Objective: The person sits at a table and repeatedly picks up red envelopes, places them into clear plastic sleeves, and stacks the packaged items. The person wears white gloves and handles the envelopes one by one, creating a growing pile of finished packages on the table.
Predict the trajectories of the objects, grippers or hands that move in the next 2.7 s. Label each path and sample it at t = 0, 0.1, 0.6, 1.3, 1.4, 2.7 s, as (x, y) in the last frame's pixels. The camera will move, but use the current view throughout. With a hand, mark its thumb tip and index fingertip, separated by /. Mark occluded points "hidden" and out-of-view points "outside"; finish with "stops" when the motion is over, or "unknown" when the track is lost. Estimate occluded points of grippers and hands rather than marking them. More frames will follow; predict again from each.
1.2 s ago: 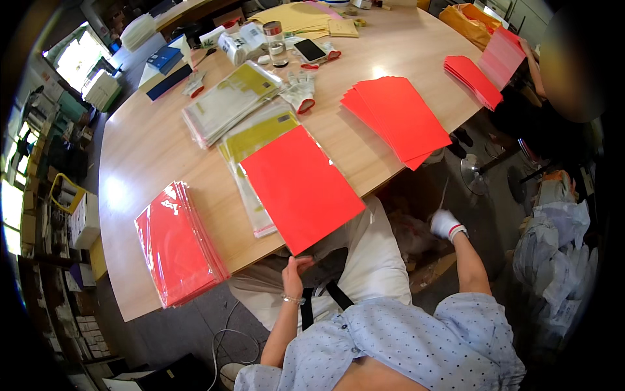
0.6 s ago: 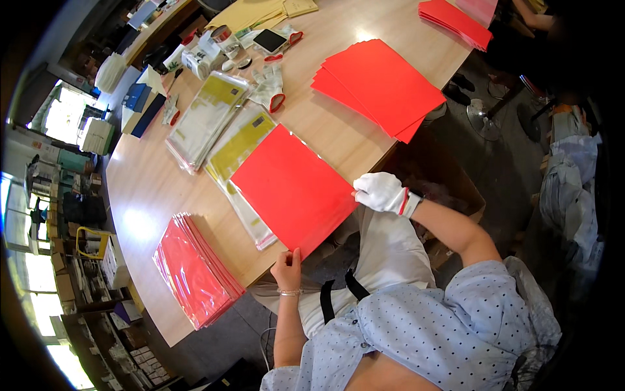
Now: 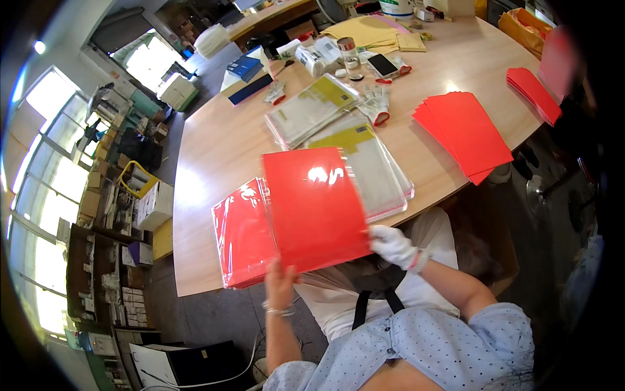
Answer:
red envelope in clear sleeve: (314, 207) (279, 210) (246, 229) stops
red envelope: (469, 131) (469, 131) (469, 131) (468, 124) (468, 126) (408, 231)
clear plastic sleeve with yellow print: (361, 171) (361, 171) (361, 171) (361, 171) (361, 171) (347, 169)
left hand: (291, 266)/(287, 259) (256, 270)/(254, 263) (257, 255)/(243, 238) (312, 236)/(310, 222) (324, 228)/(322, 213) (337, 197)/(338, 199)
right hand: (370, 243)/(362, 233) (338, 246)/(330, 236) (282, 260)/(280, 255) (474, 167)/(476, 165) (475, 170)/(478, 169) (454, 260)/(451, 259)

